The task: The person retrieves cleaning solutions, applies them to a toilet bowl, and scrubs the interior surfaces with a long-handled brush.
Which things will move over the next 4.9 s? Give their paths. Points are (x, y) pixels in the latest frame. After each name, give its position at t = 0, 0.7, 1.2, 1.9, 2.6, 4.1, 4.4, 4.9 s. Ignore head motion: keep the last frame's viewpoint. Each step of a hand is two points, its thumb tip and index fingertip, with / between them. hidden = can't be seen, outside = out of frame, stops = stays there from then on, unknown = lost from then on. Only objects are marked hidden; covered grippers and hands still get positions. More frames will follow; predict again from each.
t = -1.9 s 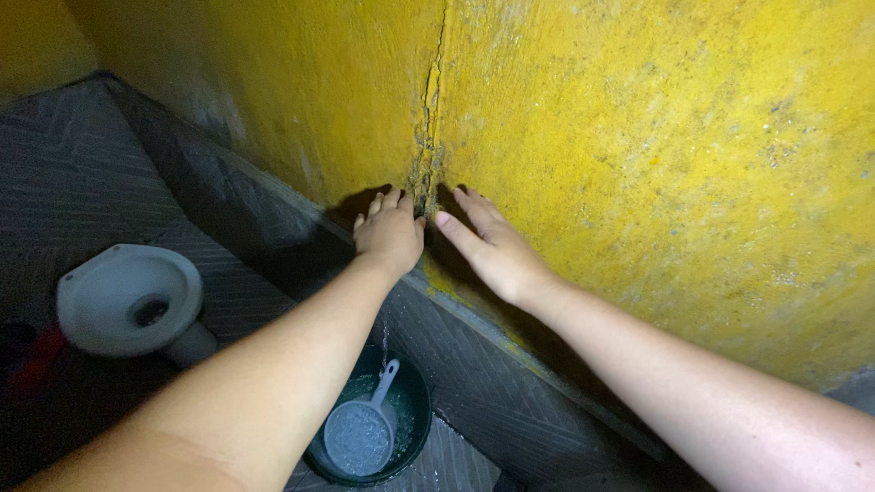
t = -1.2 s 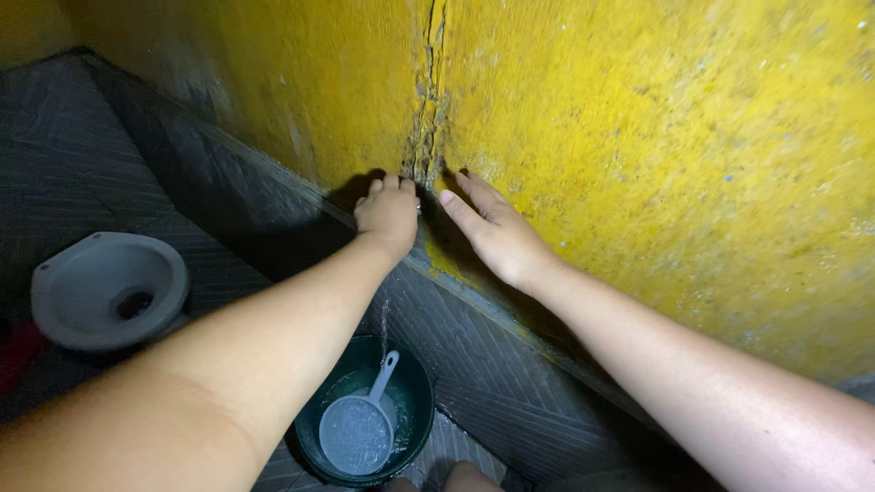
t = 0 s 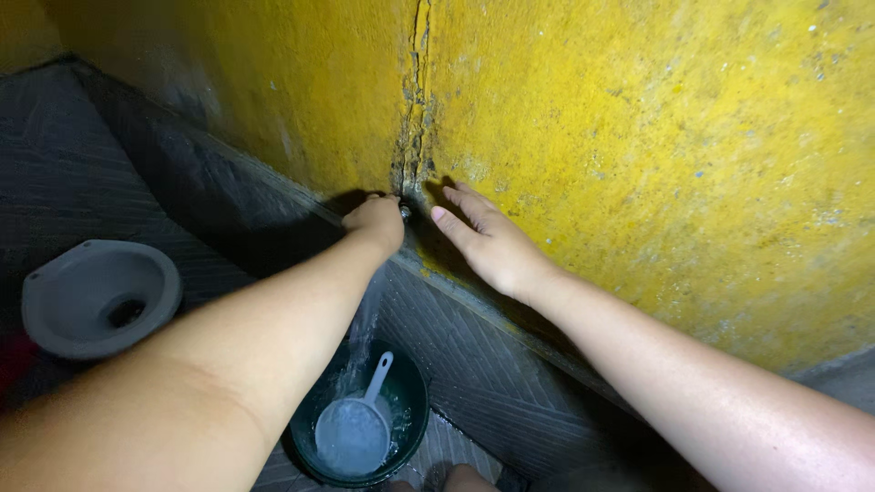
chrome faucet handle: (403, 208) (362, 222) (362, 222) (362, 222) (362, 222) (401, 214) stops
left hand: (388, 212)/(389, 206) (440, 291)/(411, 237) (553, 393)/(547, 329) outside/(670, 470) outside/(501, 483) (342, 248)/(306, 210) (347, 252)/(316, 218) (338, 285)/(313, 255)
right hand: (434, 213)/(446, 188) (429, 277)/(447, 228) (556, 416)/(558, 350) outside outside (393, 225)/(413, 219) (387, 228)/(411, 220) (411, 246)/(400, 203)

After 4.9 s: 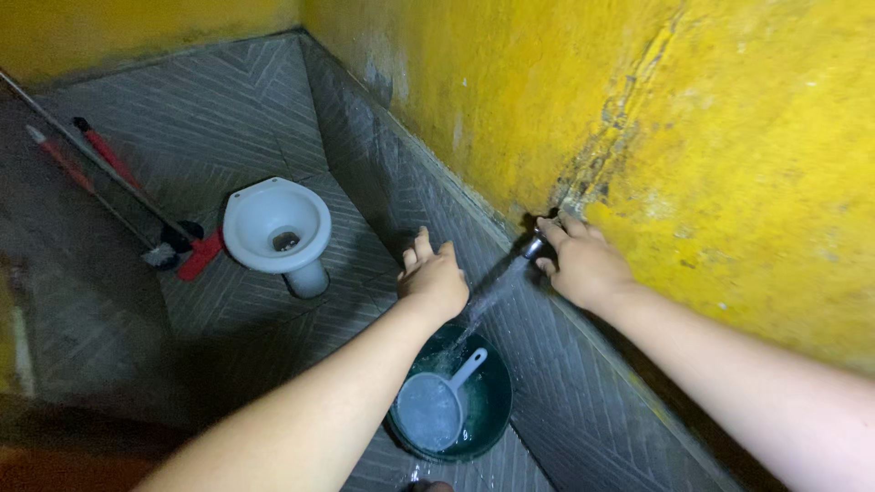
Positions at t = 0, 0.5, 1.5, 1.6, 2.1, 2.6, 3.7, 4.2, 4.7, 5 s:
white toilet cleaner bottle: hidden hidden hidden hidden outside outside hidden hidden hidden (163, 123)
chrome faucet handle: (543, 231) (556, 217) (556, 217) (556, 217) (556, 217) (556, 217) (556, 217) (556, 217) (556, 217) hidden
left hand: (460, 275)/(447, 241) (543, 385)/(493, 297) outside outside outside unknown
right hand: (540, 262)/(542, 218) (613, 400)/(640, 297) outside outside outside outside unknown

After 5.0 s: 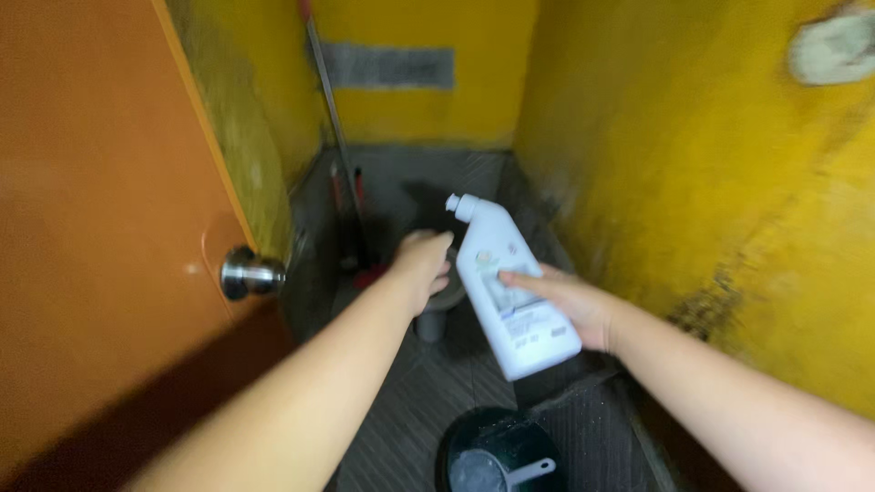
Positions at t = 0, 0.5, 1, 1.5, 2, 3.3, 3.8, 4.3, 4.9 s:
white toilet cleaner bottle: (514, 290) (501, 200) (501, 178) (484, 175) (493, 149) (506, 158) (500, 141) (512, 163) (515, 131)
left hand: (448, 237)/(441, 237) (423, 184)/(397, 180) (417, 152)/(395, 148) (414, 155)/(395, 151) (413, 184)/(393, 183) (388, 212)/(374, 208) (386, 209)/(370, 204) (396, 208)/(380, 201) (415, 220)/(396, 207)
right hand: (503, 272)/(491, 274) (492, 210)/(496, 211) (496, 209)/(502, 204) (480, 205)/(486, 199) (490, 169)/(497, 159) (507, 184)/(512, 173) (498, 158)/(508, 149) (516, 185)/(523, 179) (518, 173)/(522, 168)

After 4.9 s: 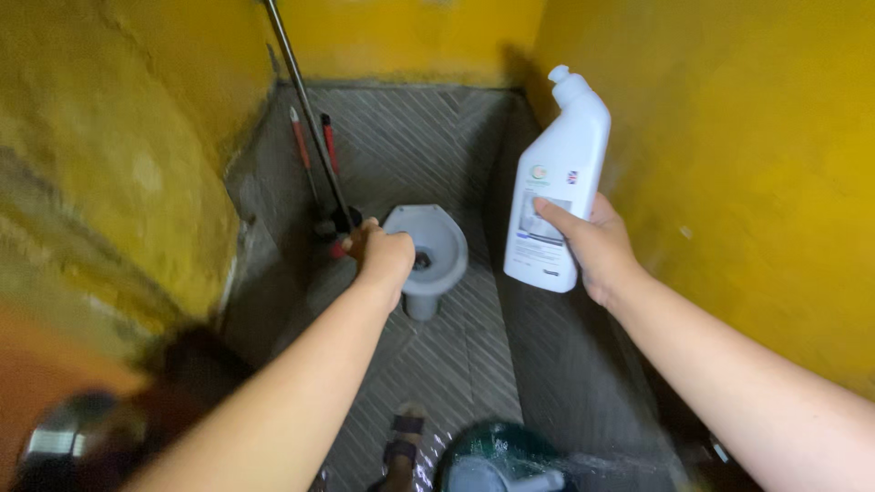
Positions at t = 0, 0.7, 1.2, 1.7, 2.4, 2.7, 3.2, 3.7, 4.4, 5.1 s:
white toilet cleaner bottle: (558, 189) outside outside hidden hidden hidden hidden hidden hidden hidden
left hand: (396, 243)/(372, 217) (487, 367)/(493, 340) outside unknown
right hand: (542, 203)/(546, 189) outside/(593, 462) outside unknown

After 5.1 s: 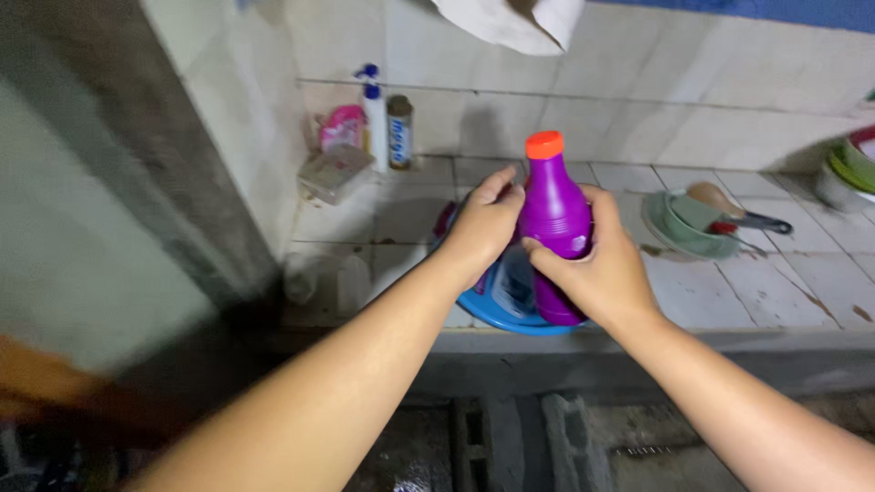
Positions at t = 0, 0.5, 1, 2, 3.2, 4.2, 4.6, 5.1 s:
purple plastic bottle: (556, 232) (185, 343) outside outside outside outside outside outside
orange bottle cap: (544, 145) outside outside hidden hidden hidden hidden hidden
left hand: (523, 185)/(519, 166) (34, 212)/(73, 186) unknown
right hand: (533, 247)/(578, 192) (145, 364)/(152, 263) outside outside outside outside outside outside

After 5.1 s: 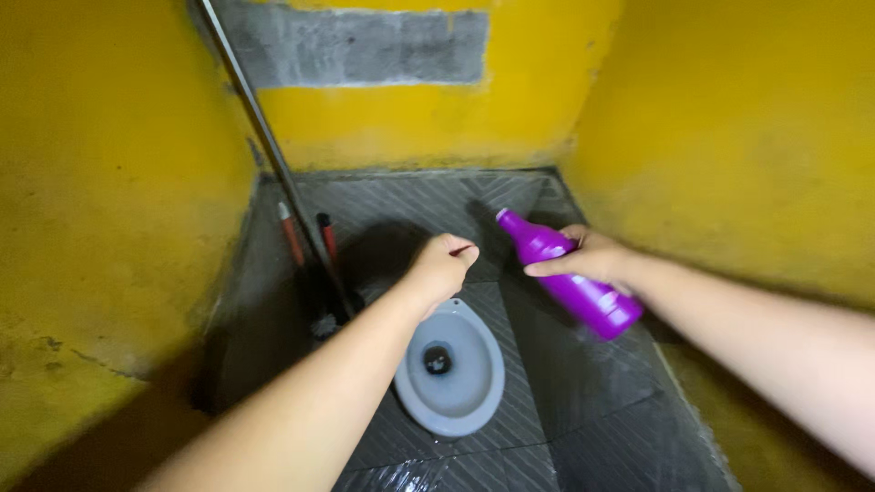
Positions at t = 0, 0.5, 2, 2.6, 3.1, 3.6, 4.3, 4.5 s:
purple plastic bottle: (570, 275) (592, 408) hidden hidden hidden hidden hidden hidden
left hand: (476, 251)/(473, 250) (503, 282)/(494, 298) outside outside outside unknown
right hand: (532, 274)/(548, 248) (555, 439)/(569, 345) unknown

